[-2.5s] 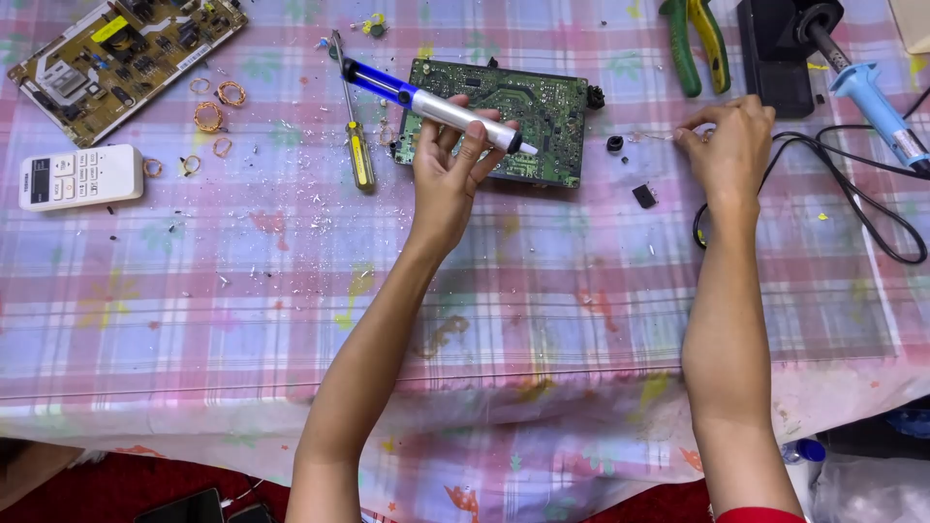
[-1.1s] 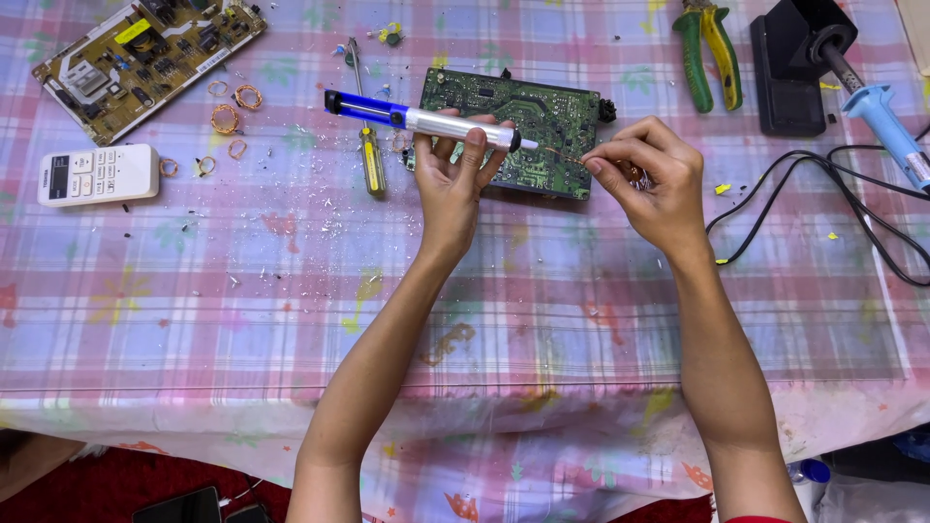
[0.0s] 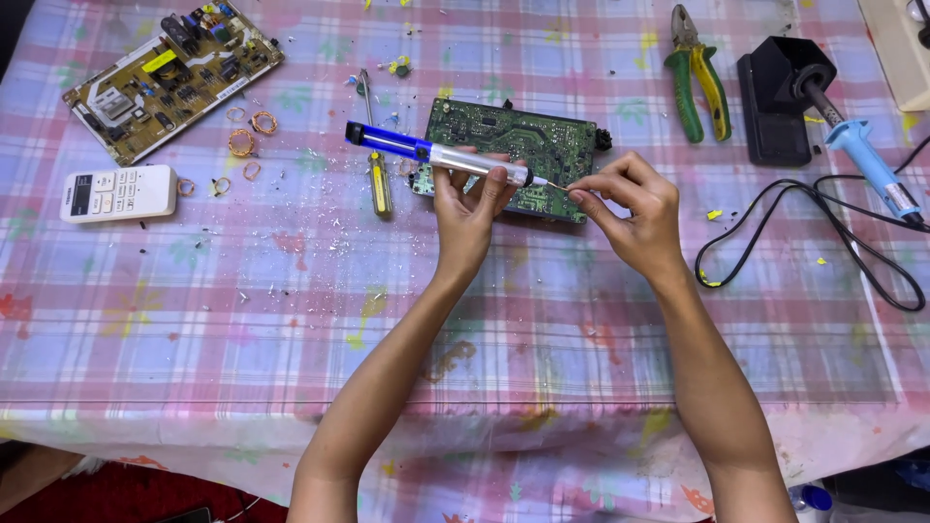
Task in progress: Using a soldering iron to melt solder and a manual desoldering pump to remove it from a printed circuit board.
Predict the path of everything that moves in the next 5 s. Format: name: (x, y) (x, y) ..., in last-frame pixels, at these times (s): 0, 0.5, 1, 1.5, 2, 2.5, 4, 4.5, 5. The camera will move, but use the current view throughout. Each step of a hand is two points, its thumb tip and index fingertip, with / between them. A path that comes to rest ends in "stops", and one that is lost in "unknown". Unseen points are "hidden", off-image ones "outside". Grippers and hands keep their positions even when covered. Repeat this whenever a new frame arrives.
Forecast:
copper wire coil with a straightened end: (606, 195) (605, 194) (616, 189) (608, 191) (608, 188) (607, 205) (583, 188) stops
left hand: (502, 171)/(475, 152) (505, 173)/(478, 154) (479, 160)/(457, 150) (476, 158)/(453, 145) (477, 158)/(456, 148) (511, 176)/(482, 158) (496, 164)/(462, 149) stops
right hand: (571, 186)/(573, 186) (573, 183)/(577, 165) (597, 171)/(584, 166) (587, 178)/(584, 168) (595, 170)/(587, 168) (573, 183)/(571, 179) (518, 490)/(474, 458) (465, 393)/(449, 377) (451, 485)/(448, 476)

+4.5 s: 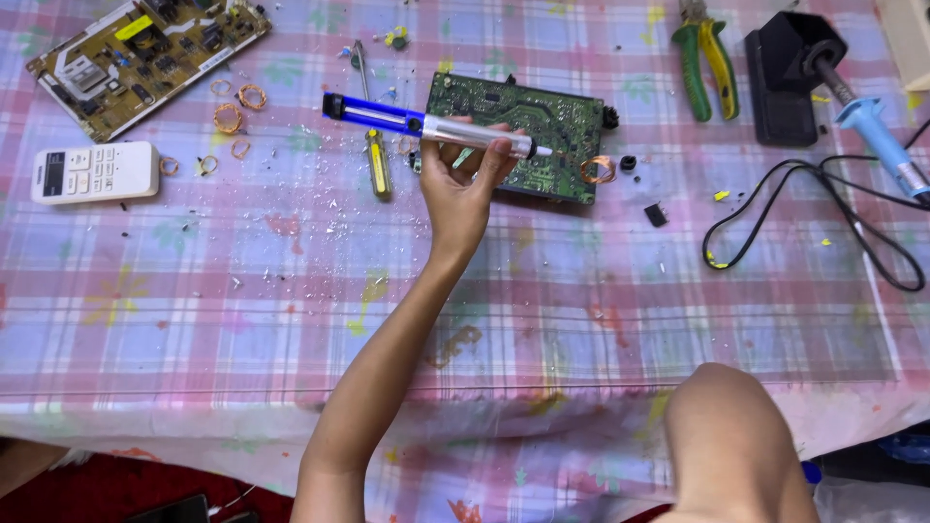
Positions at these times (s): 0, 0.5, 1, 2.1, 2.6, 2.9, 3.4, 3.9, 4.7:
blue and silver desoldering pump: (433, 126) (436, 126) (428, 130) (456, 153) (455, 152) (461, 155) (455, 153) (460, 152) (448, 120)
copper wire coil with a straightened end: (597, 170) (597, 170) (597, 170) (614, 192) (616, 188) (609, 193) (616, 190) (615, 189) (696, 157)
left hand: (504, 143)/(468, 125) (505, 146)/(470, 127) (505, 142)/(469, 125) (534, 166)/(496, 146) (531, 162)/(493, 146) (540, 169)/(501, 150) (533, 165)/(494, 148) (539, 167)/(500, 146) (446, 128)/(474, 98)
right hand: (491, 389)/(472, 372) (483, 490)/(480, 481) (580, 179)/(587, 140) (588, 173)/(585, 173) (590, 165)/(589, 165) (583, 173)/(582, 171) (587, 169)/(586, 168) (587, 169)/(589, 166) (722, 118)/(722, 107)

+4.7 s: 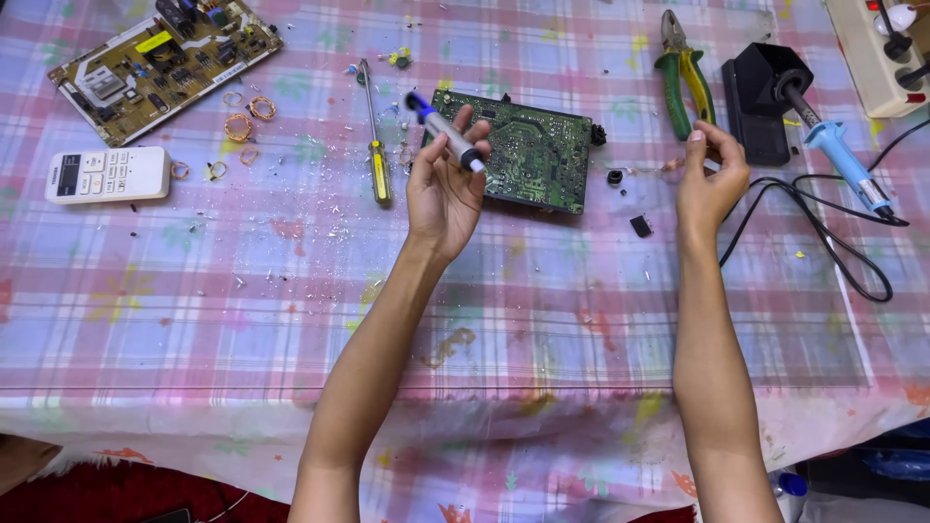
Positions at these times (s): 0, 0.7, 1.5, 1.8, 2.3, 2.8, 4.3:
blue and silver desoldering pump: (445, 131) (591, 176) (463, 169) (460, 185) (453, 173) (492, 177) (496, 175)
light blue soldering iron: (827, 138) (827, 138) (827, 138) (827, 138) (827, 138) (815, 130) (671, 147)
left hand: (443, 137)/(469, 112) (569, 245)/(559, 212) (441, 172)/(474, 184) (427, 173)/(469, 206) (451, 171)/(441, 165) (527, 185)/(513, 174) (524, 181)/(513, 166)
right hand: (696, 135)/(696, 125) (557, 207)/(556, 198) (781, 155)/(778, 170) (835, 166)/(850, 177) (829, 172)/(833, 169) (841, 152)/(852, 146) (733, 137)/(727, 142)

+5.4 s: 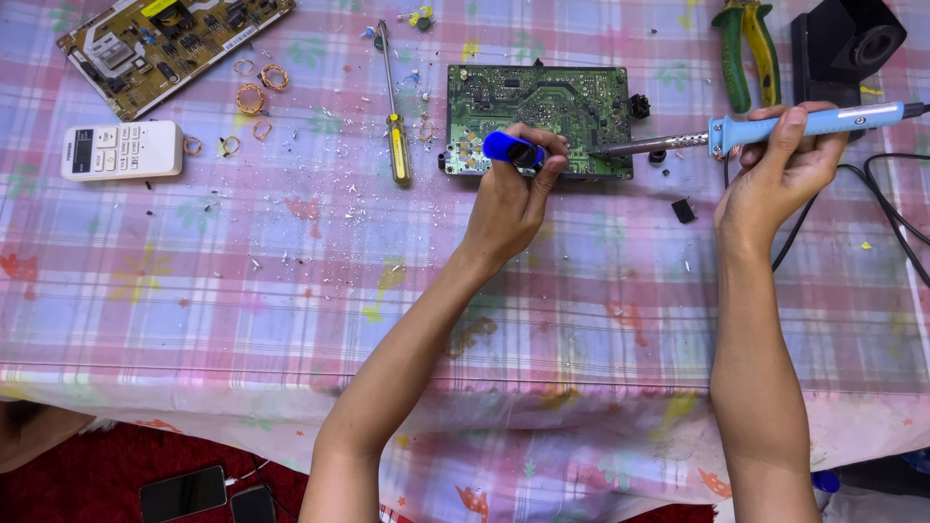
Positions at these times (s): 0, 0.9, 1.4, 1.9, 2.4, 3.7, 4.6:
blue and silver desoldering pump: (523, 153) (512, 143) (513, 141) (510, 139) (506, 134) (500, 139) (469, 135)
light blue soldering iron: (737, 134) (731, 137) (736, 137) (716, 110) (725, 125) (752, 142) (724, 145)
left hand: (556, 160)/(544, 145) (549, 148)/(541, 137) (549, 147)/(542, 137) (545, 148)/(536, 135) (540, 142)/(532, 133) (536, 144)/(524, 133) (509, 131)/(495, 120)
right hand: (804, 108)/(793, 115) (785, 111)/(793, 118) (784, 112)/(793, 118) (757, 73)/(768, 73) (754, 94)/(771, 100) (806, 128)/(802, 140) (771, 131)/(770, 144)

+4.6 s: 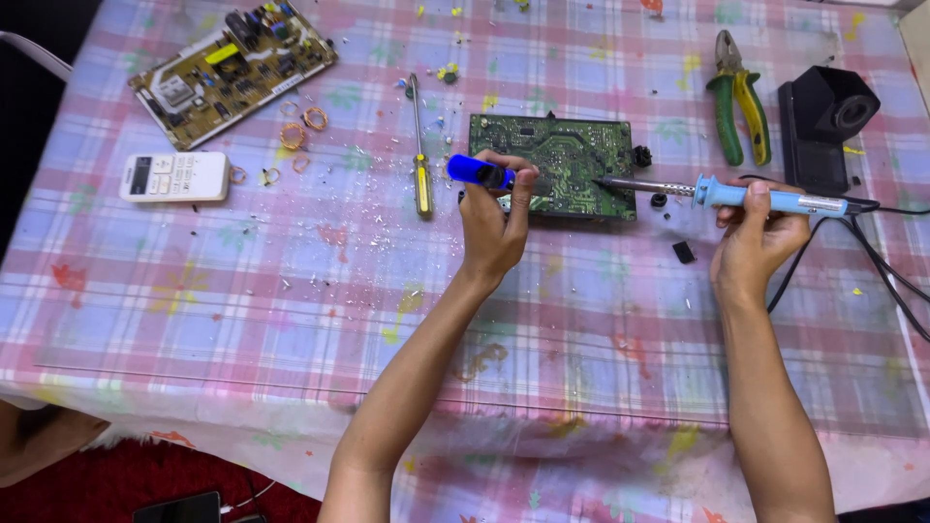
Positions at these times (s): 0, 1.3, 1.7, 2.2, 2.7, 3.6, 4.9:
light blue soldering iron: (718, 193) (721, 193) (721, 193) (720, 192) (720, 192) (706, 199) (694, 187)
left hand: (526, 174)/(514, 164) (513, 166)/(498, 153) (515, 168)/(498, 153) (517, 167)/(500, 157) (514, 167)/(497, 154) (513, 171)/(498, 161) (523, 183)/(513, 179)
right hand: (759, 182)/(759, 194) (759, 184)/(754, 192) (758, 183)/(755, 190) (755, 182)/(758, 191) (754, 181)/(745, 190) (746, 190)/(746, 198) (731, 184)/(724, 185)

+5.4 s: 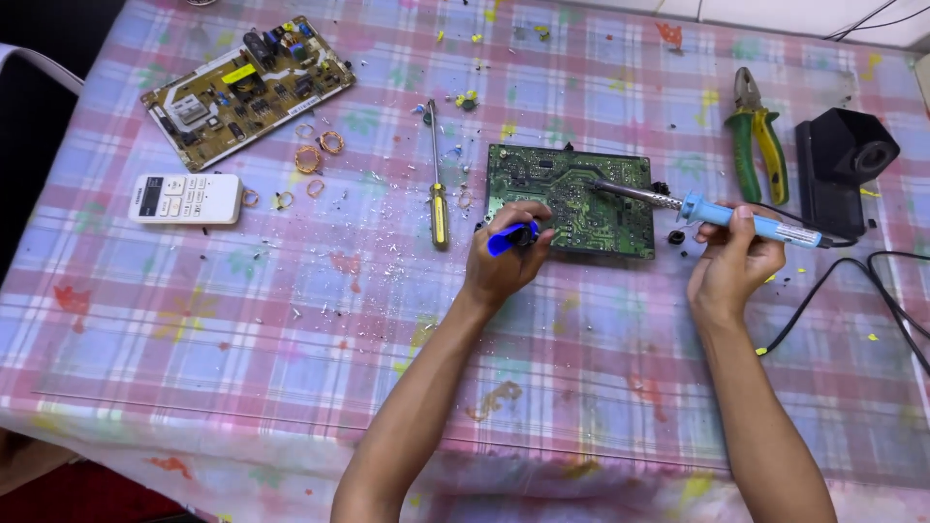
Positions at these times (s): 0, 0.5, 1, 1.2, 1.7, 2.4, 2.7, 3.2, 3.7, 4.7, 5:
blue and silver desoldering pump: (523, 234) (517, 228) (516, 218) (513, 218) (508, 212) (526, 216) (521, 217) (515, 198) (521, 202) stops
left hand: (551, 235)/(531, 225) (548, 227)/(534, 212) (544, 220)/(534, 207) (542, 217)/(532, 204) (538, 215)/(522, 199) (556, 222)/(543, 206) (551, 217)/(541, 204) (544, 198)/(513, 179) (548, 212)/(525, 185) stops

